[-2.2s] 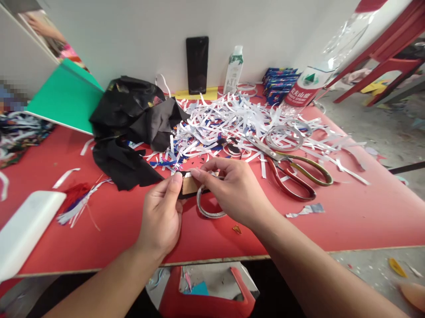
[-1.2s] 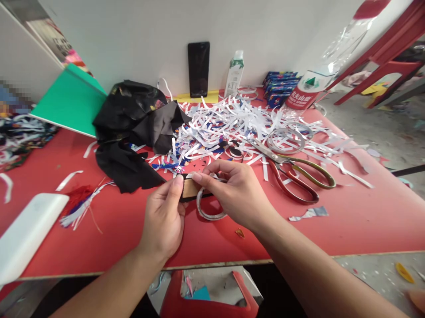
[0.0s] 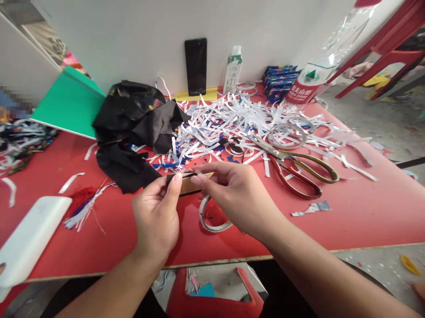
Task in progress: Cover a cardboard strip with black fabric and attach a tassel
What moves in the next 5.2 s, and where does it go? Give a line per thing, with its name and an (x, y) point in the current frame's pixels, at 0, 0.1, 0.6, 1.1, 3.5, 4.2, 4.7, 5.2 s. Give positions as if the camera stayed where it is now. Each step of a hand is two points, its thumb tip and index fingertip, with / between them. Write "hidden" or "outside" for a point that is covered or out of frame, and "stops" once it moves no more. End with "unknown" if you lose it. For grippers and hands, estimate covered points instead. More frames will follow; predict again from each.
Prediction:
cardboard strip with black fabric backing: (189, 185) (189, 183) (188, 183) (185, 183) (179, 187) (178, 188) stops
thin roll of white double-sided tape: (216, 213) (218, 212) (222, 195) (223, 198) (230, 187) (229, 189) (229, 189) (229, 194)
left hand: (182, 173)/(183, 173) (178, 172)/(179, 172) (173, 170)/(174, 173) (171, 171)/(174, 173) (178, 172)/(177, 176) (176, 172)/(173, 174) stops
right hand: (193, 178)/(189, 176) (193, 174)/(193, 171) (200, 169)/(202, 166) (200, 169)/(200, 179) (208, 171)/(210, 180) (208, 170)/(203, 167) (210, 171)/(210, 187) (207, 173)/(210, 188)

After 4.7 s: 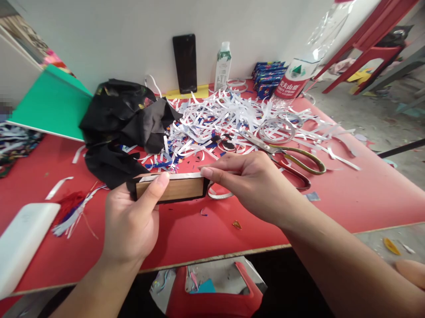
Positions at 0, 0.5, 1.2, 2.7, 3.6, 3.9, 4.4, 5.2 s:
cardboard strip with black fabric backing: (169, 188) (169, 190) (187, 196) (183, 191) (174, 219) (174, 195) (182, 184) (189, 195)
thin roll of white double-sided tape: (221, 185) (221, 190) hidden (221, 214) (219, 209) (218, 207) (221, 203) (212, 203)
left hand: (167, 171)/(166, 174) (167, 173)/(165, 173) (190, 180)/(186, 181) (186, 183)/(192, 177) (187, 182)/(188, 190) (177, 170)/(174, 169) (186, 177)/(172, 166) (192, 175)/(198, 182)
right hand: (202, 168)/(202, 185) (198, 171)/(202, 185) (206, 172)/(208, 176) (193, 181)/(192, 186) (196, 192)/(192, 198) (209, 165)/(202, 168) (204, 172)/(206, 158) (193, 183)/(194, 191)

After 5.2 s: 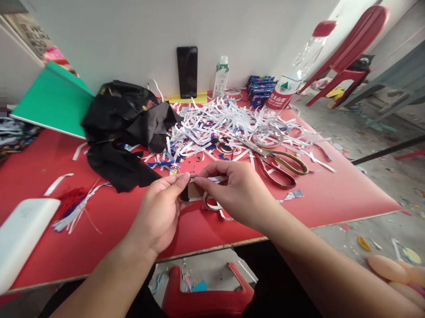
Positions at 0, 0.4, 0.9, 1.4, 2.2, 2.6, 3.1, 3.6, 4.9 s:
cardboard strip with black fabric backing: (194, 189) (193, 189) (197, 187) (200, 183) (201, 184) (201, 182) (200, 184) (193, 185) (186, 178)
thin roll of white double-sided tape: (214, 197) (212, 197) (214, 198) (219, 199) (216, 196) (218, 191) (216, 196) (214, 194) (220, 182)
left hand: (199, 170)/(203, 177) (197, 170)/(203, 177) (201, 179)/(183, 149) (199, 175)/(201, 173) (203, 176)/(204, 174) (201, 176)/(202, 172) (203, 179)/(204, 175) (193, 171)/(197, 174) (179, 164)/(171, 170)
right hand: (197, 179)/(198, 186) (194, 176)/(198, 184) (194, 173)/(199, 185) (201, 168)/(205, 179) (197, 171)/(201, 183) (200, 166)/(204, 178) (197, 171)/(199, 184) (198, 173)/(195, 175) (204, 165)/(202, 159)

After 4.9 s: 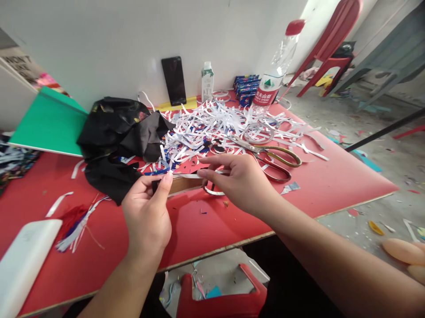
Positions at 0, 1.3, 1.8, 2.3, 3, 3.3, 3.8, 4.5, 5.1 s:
cardboard strip with black fabric backing: (181, 185) (180, 187) (190, 195) (196, 192) (192, 189) (190, 190) (189, 180) (193, 184) (194, 189)
thin roll of white double-sided tape: (214, 185) (225, 187) hidden hidden hidden hidden (213, 205) (225, 214) hidden
left hand: (172, 173)/(165, 179) (168, 173)/(159, 179) (192, 183)/(188, 180) (196, 187)/(196, 191) (187, 189)/(190, 192) (187, 186)/(188, 186) (182, 187)/(187, 183) (188, 188)/(193, 182) (187, 190)/(196, 189)
right hand: (197, 170)/(195, 164) (202, 168)/(201, 166) (205, 175)/(206, 180) (206, 180)/(210, 179) (199, 185)/(203, 184) (197, 189)/(196, 194) (189, 187)/(192, 190) (195, 185)/(201, 181) (199, 185)/(199, 181)

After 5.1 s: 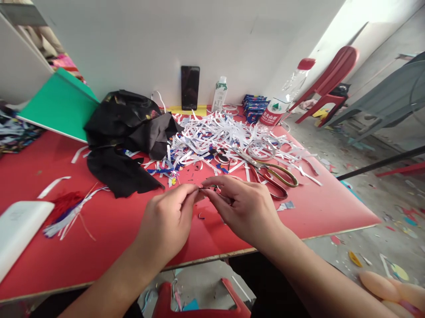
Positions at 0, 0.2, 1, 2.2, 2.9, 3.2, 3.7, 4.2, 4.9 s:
cardboard strip with black fabric backing: (199, 192) (200, 192) (200, 185) (200, 197) (185, 201) (182, 202) (192, 194) (209, 204) (206, 198)
thin roll of white double-sided tape: hidden hidden (228, 226) hidden (228, 191) (236, 190) (228, 169) (205, 170) (205, 170)
left hand: (193, 192)/(202, 191) (194, 191)/(201, 189) (190, 194)/(201, 186) (197, 193)/(201, 201) (185, 178)/(180, 176) (188, 180)/(177, 171) (189, 184)/(178, 169) (205, 194)/(189, 175) (198, 190)/(194, 210)
right hand: (205, 189)/(204, 185) (202, 189)/(207, 185) (203, 189)/(199, 191) (208, 191)/(202, 193) (231, 169)/(221, 151) (242, 156)/(233, 133) (235, 158)/(233, 140) (197, 192)/(201, 191) (204, 184)/(203, 185)

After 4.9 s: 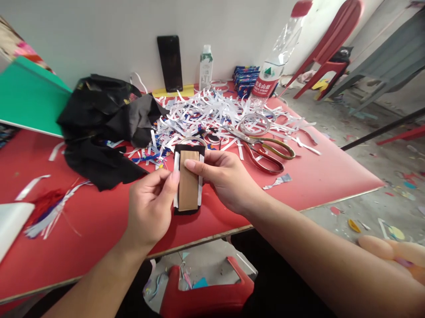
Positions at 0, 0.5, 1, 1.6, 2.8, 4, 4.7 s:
cardboard strip with black fabric backing: (189, 179) (191, 207) (191, 201) (190, 201) (188, 174) (185, 177) (183, 181)
left hand: (179, 172)/(179, 193) (176, 167)/(180, 178) (181, 170)/(180, 183) (183, 176)/(184, 184) (172, 161)/(174, 169) (183, 171)/(186, 176) (183, 176)/(192, 183)
right hand: (182, 162)/(184, 166) (182, 179)/(185, 167) (186, 180)/(183, 185) (187, 184)/(187, 189) (187, 170)/(193, 148) (189, 175)/(189, 182) (194, 174)/(184, 184)

